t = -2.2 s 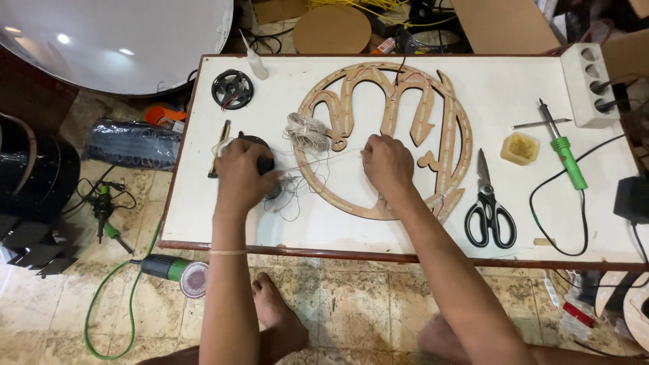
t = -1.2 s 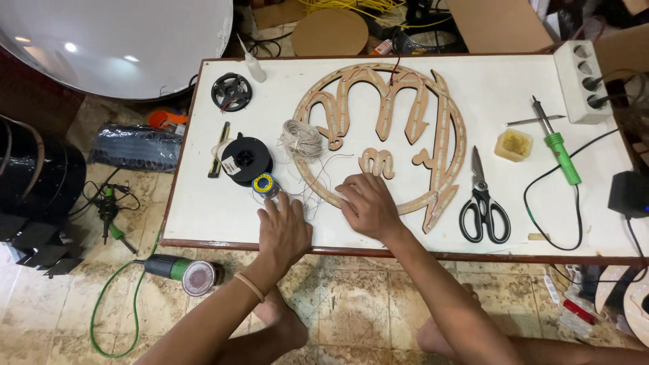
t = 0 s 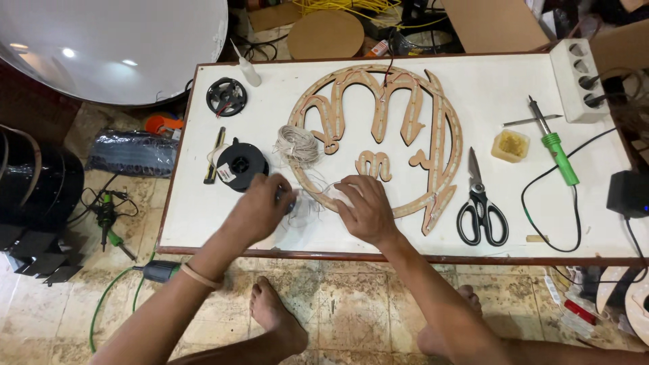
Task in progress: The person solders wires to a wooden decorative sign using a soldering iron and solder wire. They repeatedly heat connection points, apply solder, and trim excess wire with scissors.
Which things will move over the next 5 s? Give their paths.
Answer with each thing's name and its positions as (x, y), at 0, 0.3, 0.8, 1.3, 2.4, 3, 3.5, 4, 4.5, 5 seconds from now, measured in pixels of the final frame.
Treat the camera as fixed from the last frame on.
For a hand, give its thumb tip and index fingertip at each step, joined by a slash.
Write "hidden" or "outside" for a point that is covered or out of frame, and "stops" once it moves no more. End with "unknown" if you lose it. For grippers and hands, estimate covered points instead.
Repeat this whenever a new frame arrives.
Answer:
blue and yellow solder spool: (284, 198) (204, 74) (224, 98) (238, 115) stops
black wire spool with white label: (241, 166) (256, 150) stops
left hand: (294, 197)/(288, 194) (216, 60)/(216, 70) (244, 111)/(237, 107) (240, 113)/(233, 105) (291, 128)/(291, 114) (269, 132)/(260, 111) (379, 162)/(386, 147) (376, 144)/(383, 141) (379, 148)/(386, 147) (383, 149)/(391, 149)
right hand: (337, 200)/(334, 187) (337, 201)/(339, 187) (334, 197)/(334, 183) (334, 195)/(335, 182) (329, 154)/(335, 127) (379, 141)/(378, 131) (384, 158)/(387, 153) (395, 153)/(403, 136) (392, 151)/(404, 142) (389, 150)/(408, 139)

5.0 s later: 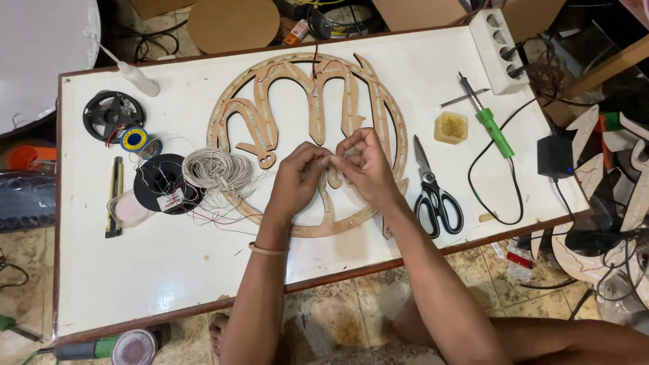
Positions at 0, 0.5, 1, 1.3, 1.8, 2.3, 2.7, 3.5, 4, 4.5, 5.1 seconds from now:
green-handled soldering iron: (486, 118) (486, 118) (486, 118) (486, 118) (486, 118) (488, 116) (488, 118) (517, 87) (434, 116) (435, 120) (418, 135)
left hand: (326, 158)/(335, 157) (301, 146)/(307, 147) (319, 156)/(320, 159) (322, 157)/(325, 161) (305, 145)/(310, 148) (313, 151)/(315, 147) (312, 150)/(315, 145) (321, 150)/(315, 149) (305, 150)/(305, 150) (305, 152)/(310, 152) (325, 151)/(323, 155)
right hand: (333, 158)/(351, 142) (332, 166)/(344, 151) (343, 164)/(351, 148) (327, 160)/(343, 142) (434, 118)/(432, 117) (489, 129)/(501, 137) (488, 129)/(499, 139) (520, 112)/(522, 108) (459, 124)/(471, 94) (460, 109)/(484, 104) (445, 127)/(435, 132)

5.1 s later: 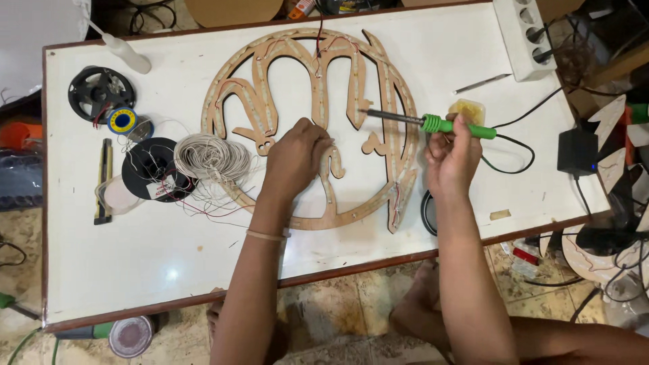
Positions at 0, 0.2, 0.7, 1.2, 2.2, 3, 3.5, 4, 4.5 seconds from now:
green-handled soldering iron: (431, 124) (429, 122) (427, 134) (411, 147) (405, 149) (404, 150) (404, 149) (420, 138) (428, 142)
right hand: (461, 115)/(450, 120) (456, 121)/(446, 119) (455, 131)/(444, 131) (434, 136)/(427, 143) (424, 138)/(417, 145) (424, 141)/(418, 144) (424, 143)/(418, 145) (444, 139)/(433, 136) (445, 134)/(447, 141)

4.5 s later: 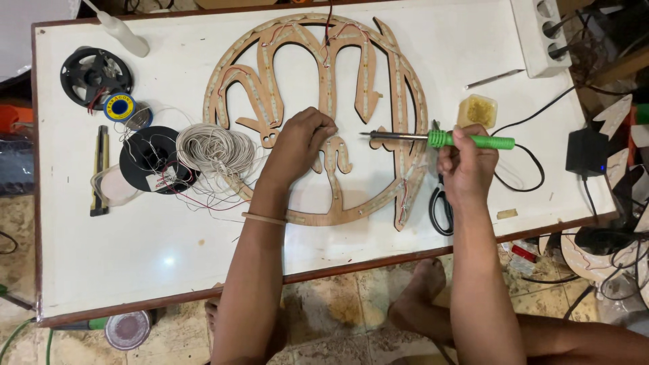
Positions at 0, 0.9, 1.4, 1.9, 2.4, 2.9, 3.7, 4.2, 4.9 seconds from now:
green-handled soldering iron: (438, 138) (414, 144) (413, 144) (411, 145) (424, 140) (433, 136) (430, 132) (438, 130) (453, 106)
left hand: (334, 127)/(333, 129) (336, 128)/(335, 131) (332, 129)/(331, 131) (331, 131)/(331, 132) (329, 124)/(332, 122) (243, 168)/(260, 169) (221, 171)/(214, 168) (327, 136)/(321, 140) (381, 133)/(384, 125)
right hand: (456, 130)/(456, 138) (426, 133)/(426, 143) (427, 133)/(428, 144) (422, 136)/(422, 143) (440, 132)/(438, 142) (451, 128)/(448, 140) (448, 124)/(445, 134) (458, 124)/(454, 135) (469, 119)/(463, 102)

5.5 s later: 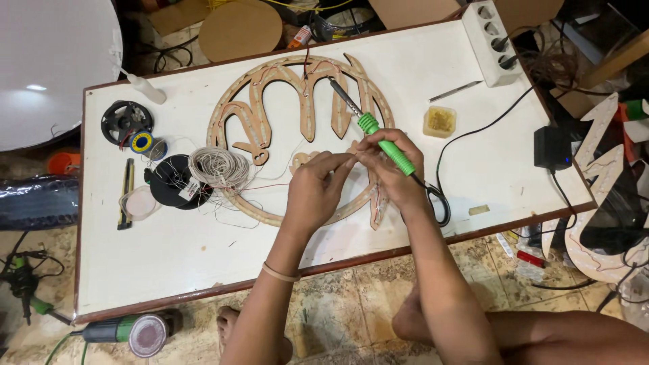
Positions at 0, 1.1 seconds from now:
green-handled soldering iron: (370, 126) (357, 131)
left hand: (349, 162)/(358, 157) (304, 148)/(312, 145)
right hand: (354, 157)/(364, 140) (354, 160)/(361, 153)

